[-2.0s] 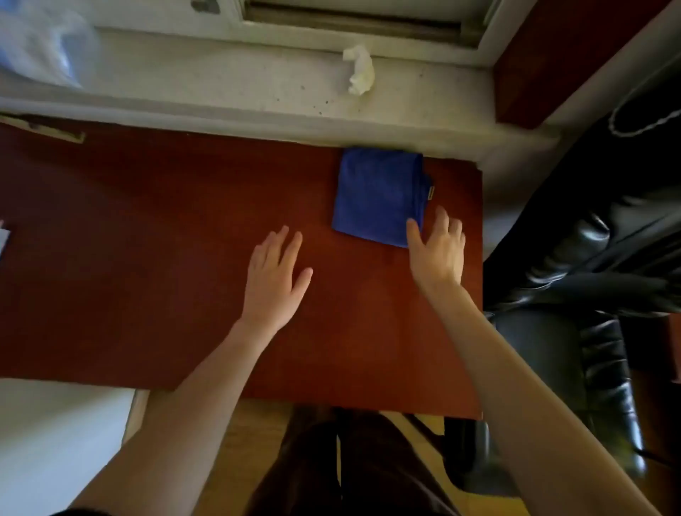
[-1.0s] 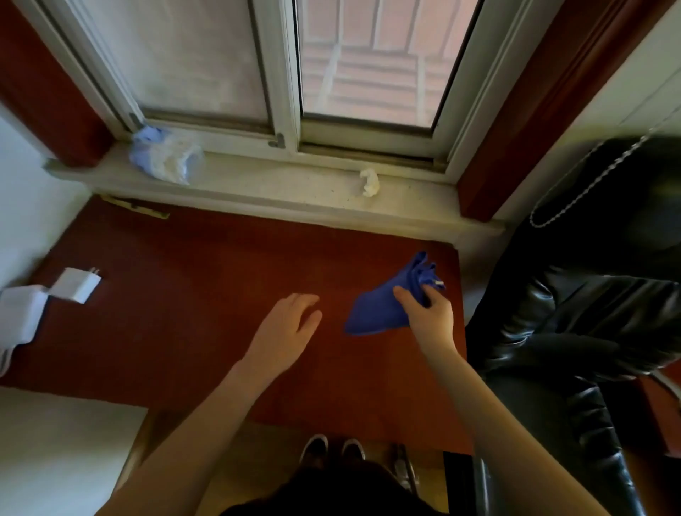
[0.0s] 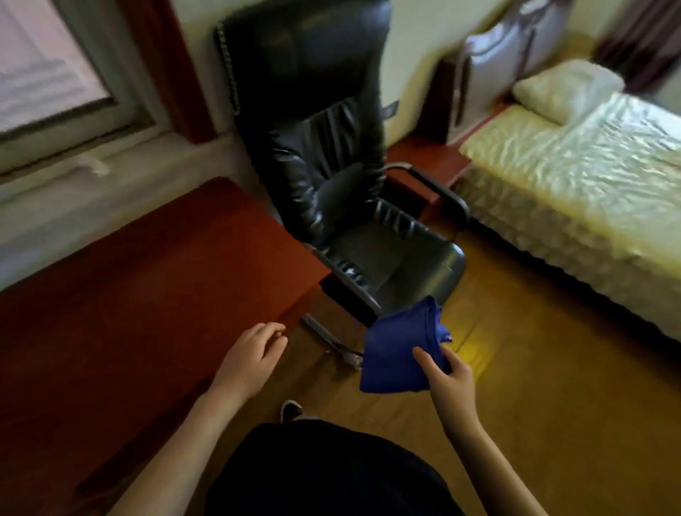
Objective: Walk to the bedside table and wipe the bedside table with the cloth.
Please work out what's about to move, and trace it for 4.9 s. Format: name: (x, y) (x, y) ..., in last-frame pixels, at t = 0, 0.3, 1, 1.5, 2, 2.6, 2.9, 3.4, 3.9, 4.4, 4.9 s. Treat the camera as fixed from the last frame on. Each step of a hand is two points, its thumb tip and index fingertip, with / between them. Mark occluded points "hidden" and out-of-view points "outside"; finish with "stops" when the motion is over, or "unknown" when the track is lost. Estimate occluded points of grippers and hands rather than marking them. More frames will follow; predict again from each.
blue cloth: (404, 349) outside (634, 389) outside (645, 149) (530, 95) (473, 110) (425, 160) (398, 162) (407, 167) (388, 155)
left hand: (285, 333)/(287, 325) (428, 426)/(427, 405) (464, 333)/(465, 334) (552, 244)/(548, 247) (542, 179)/(540, 183) (476, 129)/(472, 135) (437, 149)/(430, 155) (402, 184)/(395, 190) (399, 187)/(393, 189) (399, 193)/(395, 193) (401, 186)/(393, 194)
right hand: (417, 349)/(415, 347) outside (634, 395)/(632, 390) outside (632, 159)/(632, 156) (523, 106)/(527, 107) (466, 119)/(468, 121) (431, 161)/(425, 156) (391, 175)/(380, 170) (402, 181)/(391, 177) (379, 163)/(370, 159)

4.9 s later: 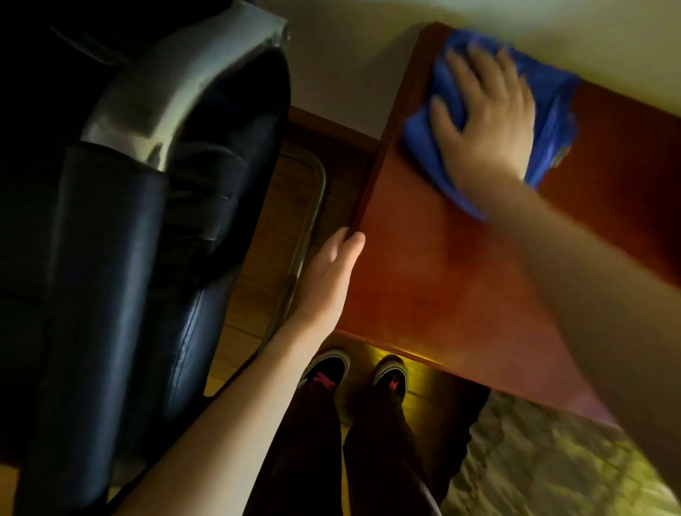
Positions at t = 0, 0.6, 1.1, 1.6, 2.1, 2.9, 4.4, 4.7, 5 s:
blue cloth: (492, 119) (475, 318) (550, 154) (559, 243) (576, 329) (639, 320) (495, 292) (492, 295) (482, 287)
left hand: (358, 231)/(349, 218) (369, 226)/(366, 230) (371, 229)/(358, 225) (364, 234)/(367, 232) (384, 239)/(375, 234) (391, 240)/(385, 237) (381, 238)/(376, 231) (383, 238)/(368, 232) (378, 238)/(365, 235)
right hand: (438, 102)/(453, 60) (416, 314)/(426, 266) (497, 141)/(510, 99) (510, 219)/(525, 181) (522, 313)/(541, 273) (594, 298)/(610, 262) (447, 271)/(469, 237) (503, 285)/(537, 253) (474, 325)/(520, 334)

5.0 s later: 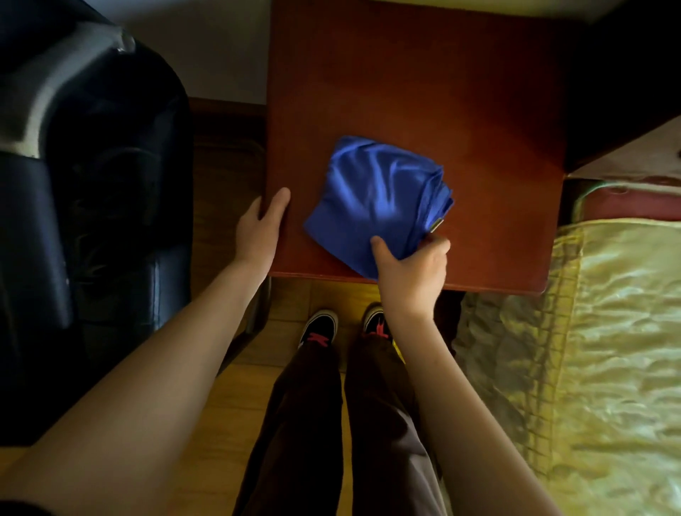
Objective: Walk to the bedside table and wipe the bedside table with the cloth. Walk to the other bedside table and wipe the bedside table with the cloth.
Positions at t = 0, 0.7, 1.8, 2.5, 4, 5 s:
blue cloth: (378, 205) hidden hidden outside outside outside

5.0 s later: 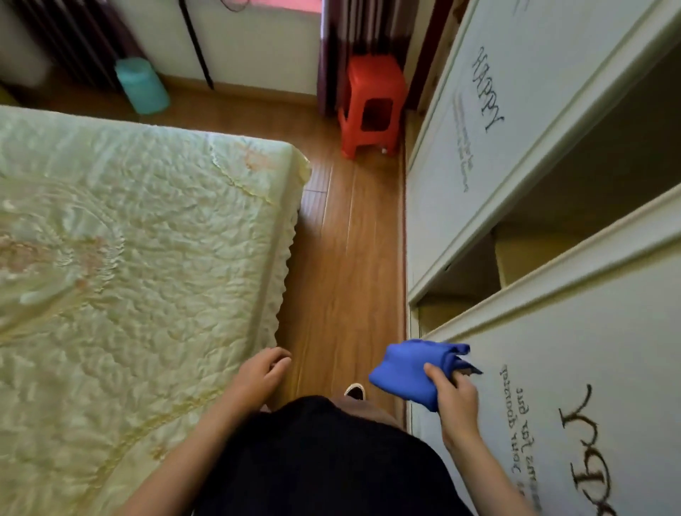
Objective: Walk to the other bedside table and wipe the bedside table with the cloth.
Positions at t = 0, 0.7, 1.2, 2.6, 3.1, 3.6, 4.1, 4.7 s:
blue cloth: (419, 371) (422, 149) (405, 72) outside outside outside outside outside
left hand: (290, 359)/(296, 360) (306, 142)/(311, 149) (313, 77)/(319, 79) outside outside outside outside outside
right hand: (426, 367)/(428, 366) (428, 143)/(429, 147) (408, 64)/(409, 68) outside outside outside outside outside

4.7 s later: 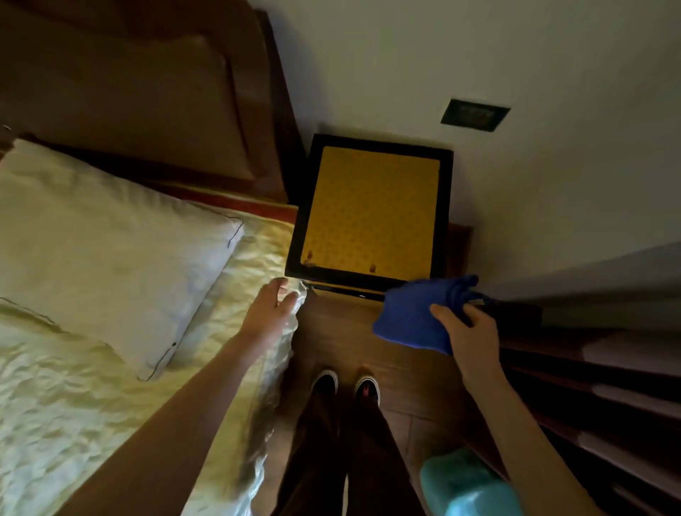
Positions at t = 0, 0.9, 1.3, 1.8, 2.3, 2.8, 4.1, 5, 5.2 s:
blue cloth: (426, 313) (416, 232) (427, 177) (403, 251) (394, 201) (397, 172) (372, 157) (342, 171) (337, 156)
left hand: (295, 294)/(290, 285) (294, 234)/(296, 242) (293, 234)/(294, 238) (295, 233)/(298, 240) (296, 232)/(294, 236) (295, 233)/(297, 241) (295, 233)/(295, 237) stops
right hand: (434, 306)/(433, 317) (395, 225)/(413, 204) (406, 168)/(423, 148) (380, 254)/(393, 228) (370, 200)/(384, 176) (370, 170)/(383, 148) (347, 151)/(360, 131) (320, 175)/(324, 152) (315, 159)/(318, 137)

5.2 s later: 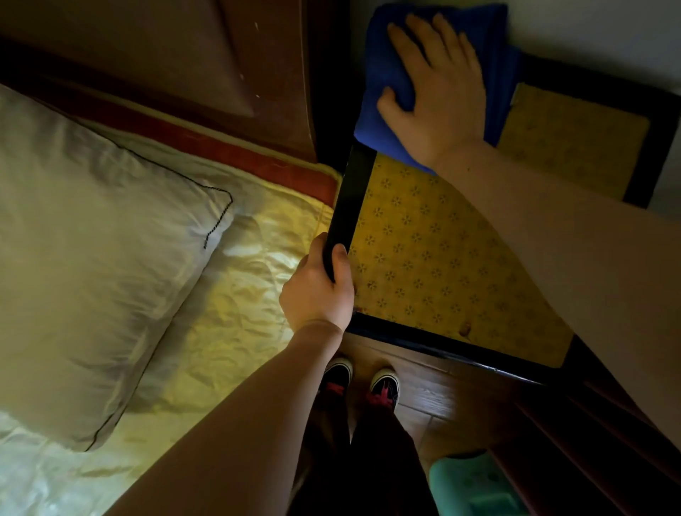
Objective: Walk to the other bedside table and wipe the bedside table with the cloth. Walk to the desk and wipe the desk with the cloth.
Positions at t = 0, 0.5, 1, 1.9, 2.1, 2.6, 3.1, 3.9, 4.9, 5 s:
blue cloth: (436, 85) (428, 303) (416, 153) (474, 301) (479, 289) (511, 158) (483, 321) (525, 408) outside outside
left hand: (334, 246)/(331, 237) (332, 245)/(331, 244) (331, 246)/(331, 243) (329, 245)/(329, 246) (331, 245)/(330, 244) (331, 248)/(330, 251) (333, 246)/(327, 247) (313, 385)/(325, 345) outside outside
right hand: (388, 89)/(399, 33) (387, 326)/(378, 275) (374, 176)/(360, 126) (429, 302)/(454, 256) (429, 289)/(451, 239) (462, 159)/(487, 109) (439, 317)/(461, 269) (549, 414)/(561, 400) unknown

